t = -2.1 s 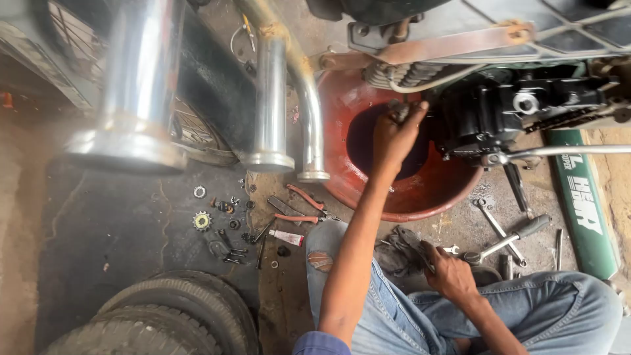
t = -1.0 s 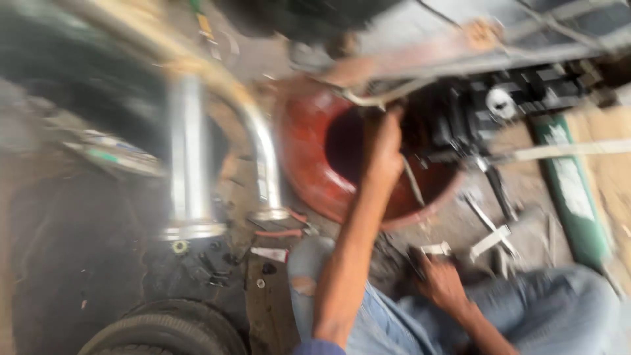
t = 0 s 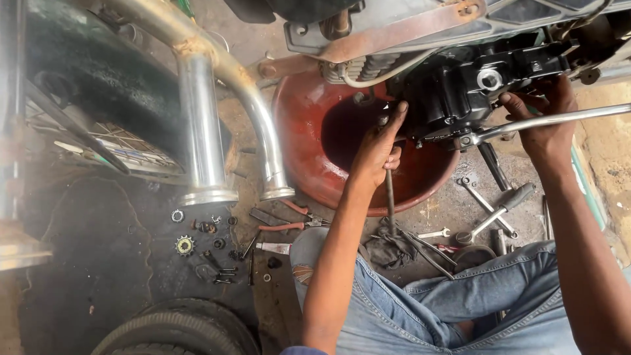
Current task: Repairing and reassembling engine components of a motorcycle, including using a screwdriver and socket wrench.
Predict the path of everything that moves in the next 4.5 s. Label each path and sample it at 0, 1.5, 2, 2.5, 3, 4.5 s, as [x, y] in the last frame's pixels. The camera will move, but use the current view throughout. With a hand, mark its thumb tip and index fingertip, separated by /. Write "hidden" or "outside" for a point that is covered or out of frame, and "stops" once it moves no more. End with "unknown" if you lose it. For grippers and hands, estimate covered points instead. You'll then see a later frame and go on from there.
long steel rod tool: [389, 187] [390, 181] [389, 184] [387, 185] [387, 182] [373, 192]
black engine side cover: [463, 94] [459, 94] [450, 101] [447, 100] [452, 88] [439, 88]
left hand: [404, 108]/[394, 131] [404, 104]/[389, 127] [396, 107]/[398, 123] [391, 110]/[389, 128] [398, 101]/[392, 125] [416, 138]/[397, 100]
right hand: [502, 98]/[529, 78] [505, 86]/[529, 65] [503, 93]/[546, 60] [503, 91]/[543, 59] [509, 77]/[523, 68] [464, 143]/[461, 130]

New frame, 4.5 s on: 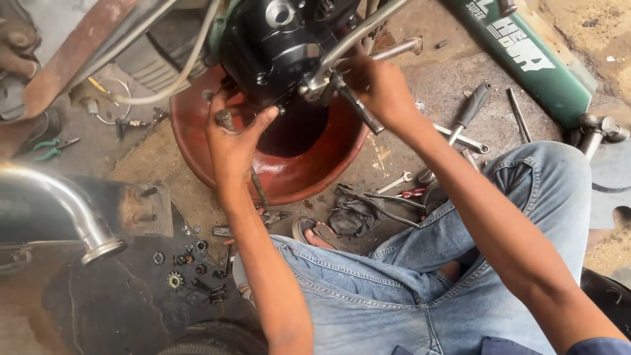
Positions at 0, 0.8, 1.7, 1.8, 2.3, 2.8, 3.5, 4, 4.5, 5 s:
ball-peen hammer: [595, 129] [595, 129] [595, 129] [595, 129] [595, 129] [595, 129] [586, 128] [544, 59] [350, 37] [358, 44]
black engine side cover: [281, 44] [269, 42] [277, 45] [276, 45] [279, 40] [271, 75] [252, 45] [260, 54] stops
left hand: [276, 111]/[238, 80] [274, 109]/[213, 76] [271, 106]/[216, 75] [268, 106]/[216, 72] [274, 103]/[214, 74] [281, 107]/[229, 81] [258, 104]/[202, 77] [263, 114]/[212, 88] [263, 107]/[211, 76] [262, 105]/[209, 73]
right hand: [350, 86]/[342, 73] [401, 146]/[404, 142] [341, 5]/outside [336, 7]/outside [339, 0]/outside [442, 168]/[429, 160] [575, 156]/[586, 161] [538, 97]/[539, 100] [349, 68]/[350, 62] [360, 64]/[360, 69]

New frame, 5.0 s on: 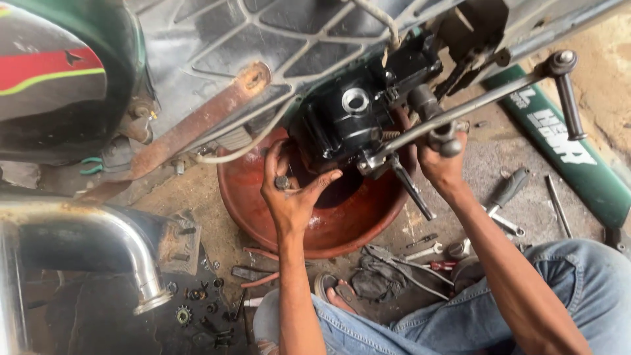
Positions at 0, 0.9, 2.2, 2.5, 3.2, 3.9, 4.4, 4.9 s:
ball-peen hammer: [436, 121] [433, 114] [432, 125] [454, 123] [420, 253] [344, 224] [335, 217] [329, 218]
long steel rod tool: hidden hidden [316, 227] [320, 225] [315, 223] [321, 226] [330, 216] [323, 220]
black engine side cover: [345, 118] [349, 112] [356, 117] [360, 116] [352, 112] [345, 127] [356, 111] [347, 112]
left hand: [336, 169]/[290, 133] [336, 170]/[291, 139] [298, 140]/[315, 138] [304, 131]/[318, 143] [300, 132]/[323, 135] [294, 151]/[315, 148] [301, 133]/[323, 155] [285, 138]/[311, 132]
right hand: [424, 132]/[424, 137] [434, 125]/[438, 133] [449, 127]/[447, 127] [460, 122]/[468, 123] [447, 267]/[448, 264] [382, 211]/[388, 220] [375, 200]/[381, 208] [376, 198]/[379, 199]

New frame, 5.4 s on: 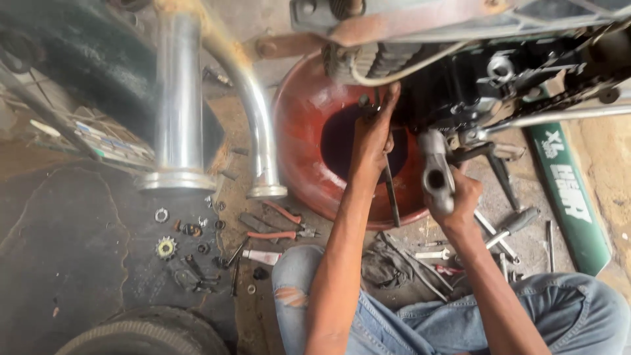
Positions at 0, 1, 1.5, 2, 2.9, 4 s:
ball-peen hammer: [437, 173] [425, 165] [472, 262] [516, 140] [513, 126] [450, 236]
long steel rod tool: [389, 185] [392, 186] [387, 184] [412, 188] [413, 185] [405, 193]
left hand: [395, 89]/[399, 108] [389, 86]/[398, 96] [409, 94]/[400, 110] [407, 86]/[411, 101] [402, 89]/[404, 102] [406, 90]/[411, 109]
right hand: [428, 184]/[434, 175] [427, 183]/[436, 177] [489, 284]/[484, 269] [500, 151]/[511, 154] [518, 139]/[516, 139] [433, 248]/[427, 239]

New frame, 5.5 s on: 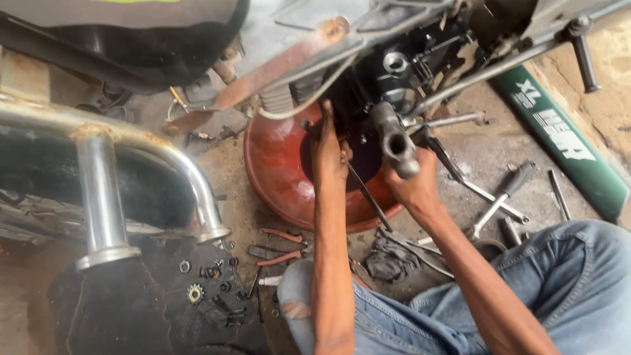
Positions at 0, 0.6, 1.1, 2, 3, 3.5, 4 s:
ball-peen hammer: [395, 141] [527, 140] [470, 68] [492, 215] [394, 152] [454, 234] outside
long steel rod tool: [364, 189] [361, 190] [366, 185] [360, 193] [368, 205] [360, 201] [415, 254]
left hand: [325, 104]/[344, 114] [350, 109]/[353, 113] [357, 115]/[347, 121] [344, 118]/[344, 133] [355, 127]/[355, 136] [345, 125]/[341, 128] [425, 184]/[424, 180]
right hand: [388, 160]/[390, 166] [497, 157]/[499, 163] [460, 100]/[474, 91] [463, 209]/[473, 202] [394, 159]/[393, 158] [465, 250]/[469, 235] outside

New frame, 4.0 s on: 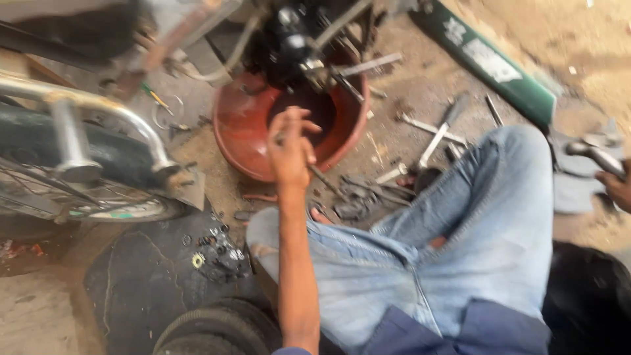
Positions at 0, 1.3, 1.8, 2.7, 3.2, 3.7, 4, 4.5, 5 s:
ball-peen hammer: [598, 155] [556, 219] stops
long steel rod tool: [321, 177] hidden [337, 205] stops
grey oily rag: [355, 202] [355, 202] [355, 202] [355, 202] [355, 202] [355, 202] [335, 192] [351, 174] [359, 170]
long dark bolt: hidden hidden [372, 152] [328, 67] hidden hidden hidden hidden hidden
left hand: [296, 111]/[304, 111] [380, 163]/[377, 158] [354, 144]/[354, 138] [348, 146]/[341, 135] [349, 147]/[342, 136] [345, 163]/[339, 159] [354, 196]/[354, 197] [347, 161]/[340, 163] [351, 166]/[355, 169]
right hand: [585, 167]/[599, 169] [486, 154]/[486, 140] [381, 160]/[379, 149] [336, 69]/[337, 69] [324, 65]/[325, 66] [335, 72]/[336, 62] [337, 73]/[342, 61] [358, 188]/[360, 171] [374, 156]/[374, 138]

